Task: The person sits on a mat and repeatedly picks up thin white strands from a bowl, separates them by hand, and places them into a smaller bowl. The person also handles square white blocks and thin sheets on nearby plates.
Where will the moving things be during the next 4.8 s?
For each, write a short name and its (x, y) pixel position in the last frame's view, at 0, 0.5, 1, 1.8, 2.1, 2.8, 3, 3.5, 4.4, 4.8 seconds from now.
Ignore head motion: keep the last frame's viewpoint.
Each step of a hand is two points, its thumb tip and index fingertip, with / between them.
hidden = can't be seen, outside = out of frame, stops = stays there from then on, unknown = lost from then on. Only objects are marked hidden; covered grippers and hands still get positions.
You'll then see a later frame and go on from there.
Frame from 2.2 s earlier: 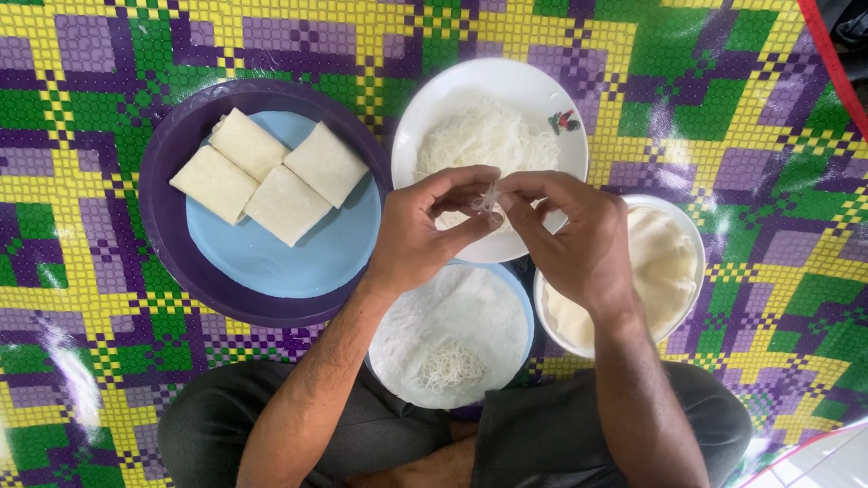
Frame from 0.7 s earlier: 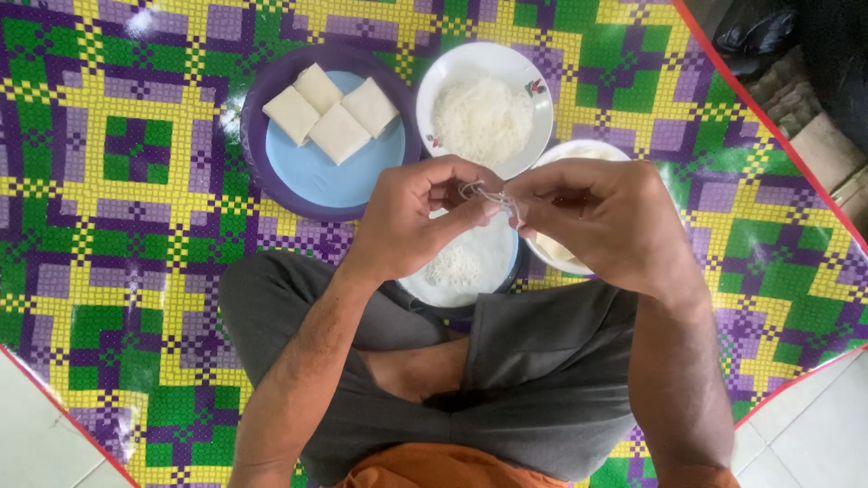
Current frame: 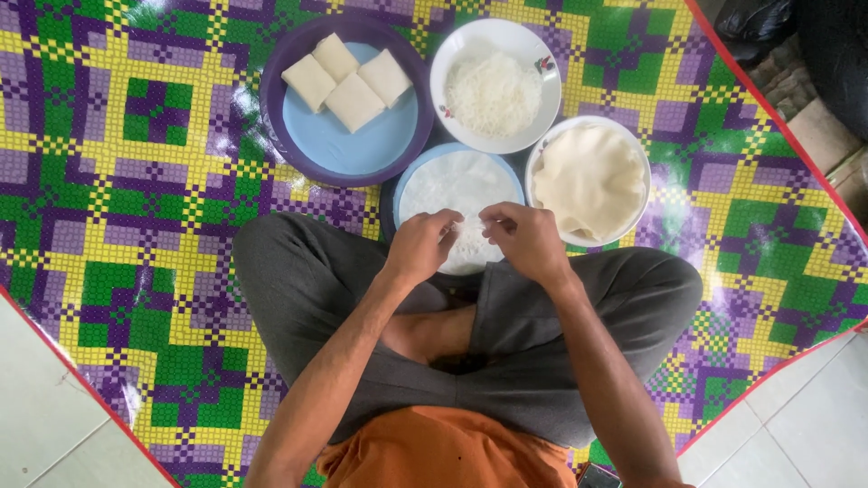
left hand: (453, 231)/(462, 221) (456, 226)/(467, 212) (457, 230)/(462, 221) (471, 232)/(463, 219) (460, 228)/(455, 225) (460, 236)/(466, 218) (451, 239)/(455, 222) (438, 245)/(444, 225) (449, 247)/(452, 227) (446, 264)/(449, 215)
right hand: (490, 226)/(481, 217) (486, 225)/(474, 217) (485, 222)/(483, 214) (515, 162)/(512, 168) (515, 163)/(509, 168) (472, 234)/(471, 229) (477, 226)/(474, 219) (480, 229)/(467, 218) (480, 234)/(474, 221) (465, 245)/(470, 209)

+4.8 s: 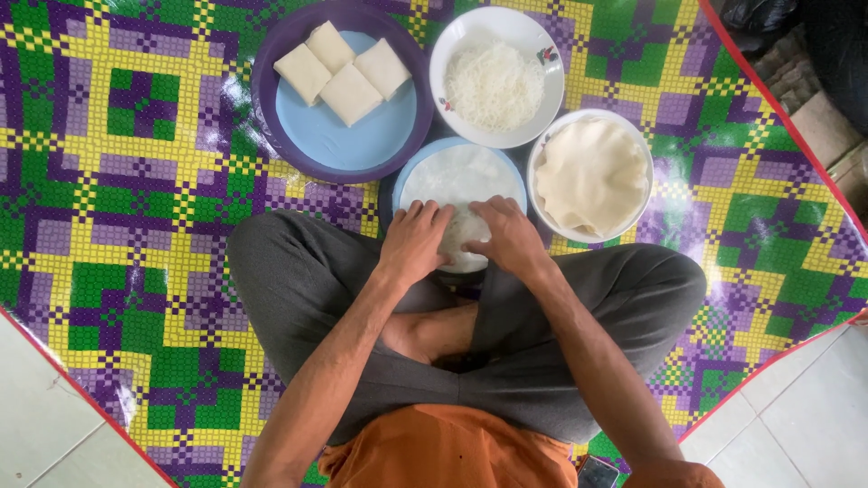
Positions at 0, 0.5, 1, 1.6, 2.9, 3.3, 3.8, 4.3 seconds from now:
left hand: (447, 262)/(450, 213) (440, 234)/(449, 217) (453, 239)/(451, 214) (438, 240)/(437, 211) (437, 208)/(439, 214) (452, 213)/(451, 212) (467, 217)/(468, 216) (455, 240)/(453, 231)
right hand: (466, 243)/(471, 206) (476, 238)/(471, 221) (480, 237)/(484, 226) (483, 208)/(476, 198) (478, 221)/(475, 215) (485, 218)/(479, 206) (482, 224)/(477, 214) (488, 209)/(480, 198)

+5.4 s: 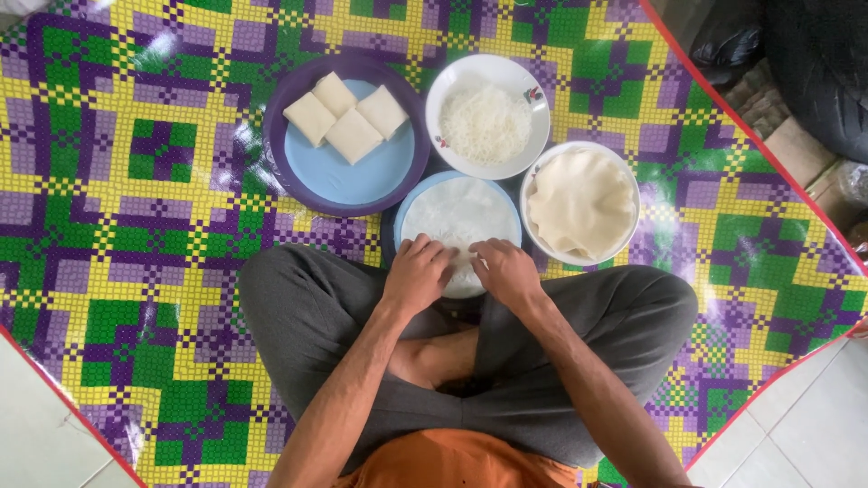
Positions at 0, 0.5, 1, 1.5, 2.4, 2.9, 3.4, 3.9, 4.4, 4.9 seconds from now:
small pinch of thin white noodles: hidden hidden hidden hidden hidden (488, 150) (488, 150) (492, 133) (480, 131) (499, 112)
left hand: (455, 264)/(452, 258) (460, 259)/(458, 251) (458, 260)/(452, 255) (466, 252)/(454, 257) (452, 249)/(460, 250) (468, 173)/(479, 175) (475, 124)/(477, 121) (474, 118)/(474, 116) (468, 104)/(479, 81) (479, 118)/(483, 117)
right hand: (475, 259)/(472, 249) (476, 249)/(476, 243) (469, 260)/(468, 251) (475, 249)/(472, 241) (475, 246)/(469, 246) (513, 119)/(509, 114) (489, 127)/(491, 124) (515, 95)/(509, 94) (489, 123)/(487, 118) (519, 92)/(515, 83)

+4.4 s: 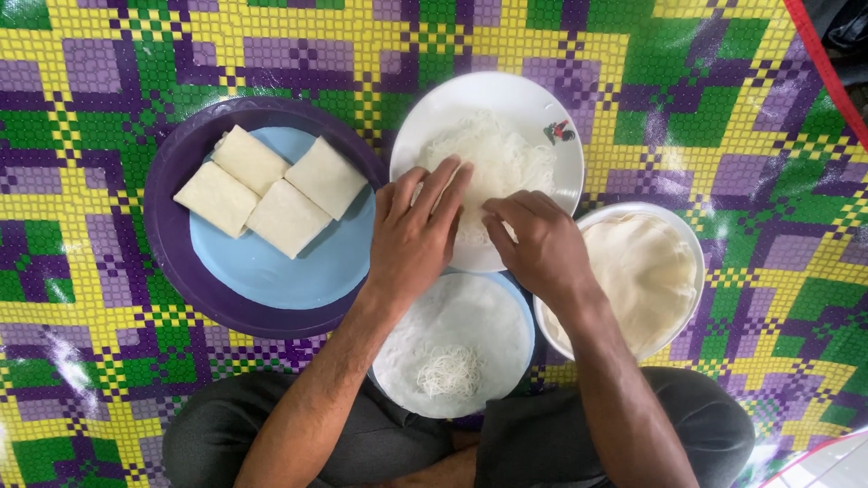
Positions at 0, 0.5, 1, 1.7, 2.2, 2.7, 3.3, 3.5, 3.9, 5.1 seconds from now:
small pinch of thin white noodles: (476, 217) (505, 222) (491, 211) (497, 212) (488, 214) (499, 222) (491, 213) (484, 217) (496, 201) (487, 209)
left hand: (454, 199)/(471, 171) (472, 220)/(480, 215) (462, 207)/(484, 184) (474, 213)/(482, 201) (476, 215)/(487, 196) (467, 226)/(475, 208) (481, 220)/(490, 175) (471, 212)/(481, 200) (463, 216)/(464, 208) (482, 219)/(484, 204)
right hand: (489, 219)/(485, 207) (539, 234)/(532, 221) (515, 194)/(503, 170) (528, 217)/(510, 201) (508, 209)/(496, 196) (530, 227)/(531, 215) (523, 216)/(512, 192) (496, 214)/(498, 199) (545, 197)/(533, 188) (497, 208)/(497, 200)

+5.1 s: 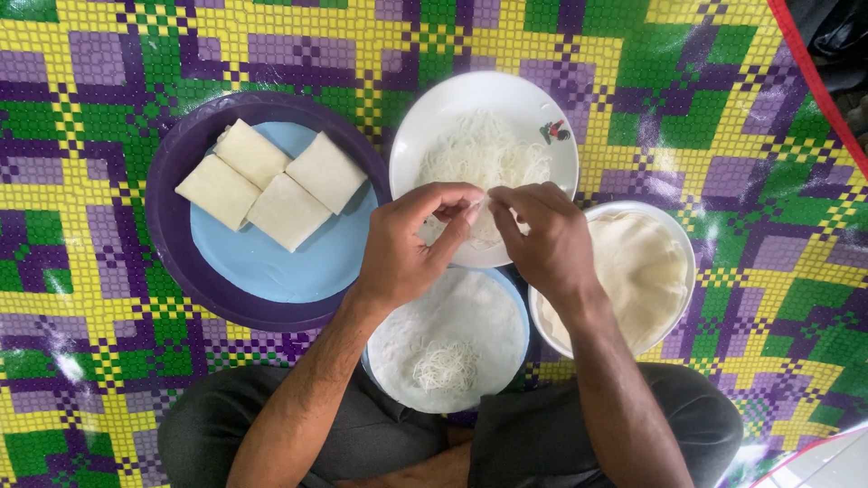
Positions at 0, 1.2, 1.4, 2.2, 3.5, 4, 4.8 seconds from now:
small pinch of thin white noodles: (484, 202) (503, 241) (537, 264) (466, 460) (456, 430) (445, 413) (443, 437)
left hand: (480, 210)/(482, 196) (511, 271)/(503, 261) (534, 281)/(528, 266) (449, 444)/(453, 433) (435, 448)/(466, 444) (423, 394)/(418, 382) (423, 428)/(426, 423)
right hand: (494, 203)/(494, 195) (514, 211)/(510, 208) (546, 229)/(540, 225) (492, 459)/(478, 439) (461, 408)/(471, 382) (479, 411)/(471, 391) (473, 401)/(470, 394)

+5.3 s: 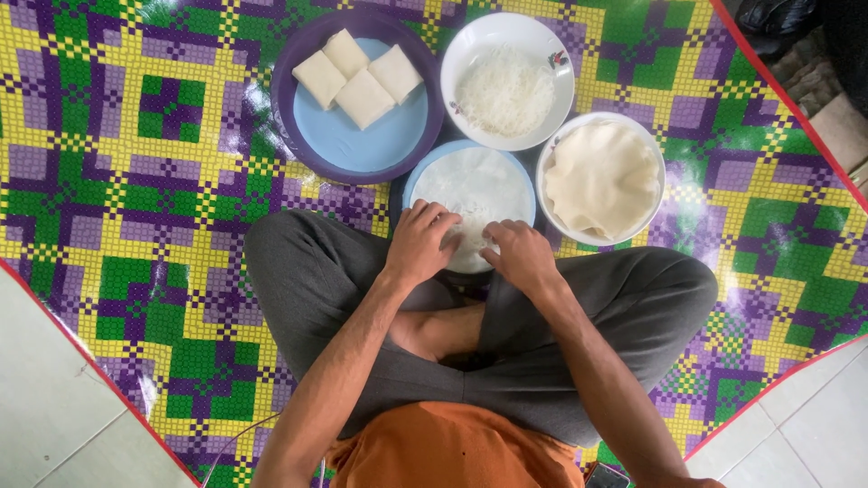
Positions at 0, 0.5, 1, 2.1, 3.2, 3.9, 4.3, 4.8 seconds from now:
small pinch of thin white noodles: (471, 236) (473, 236) (474, 235) (474, 232) (480, 227) (479, 210) stops
left hand: (461, 236)/(458, 224) (464, 234)/(469, 227) (457, 236)/(468, 217) (461, 229)/(456, 231) (471, 228)/(475, 220) (475, 213)/(483, 197) (495, 170)/(499, 168) (496, 97)/(497, 88)
right hand: (488, 251)/(489, 237) (486, 227)/(477, 220) (494, 217)/(491, 208) (489, 217)/(490, 208) (490, 213)/(487, 210) (495, 186)/(491, 180) (513, 108)/(513, 111) (558, 42)/(546, 40)

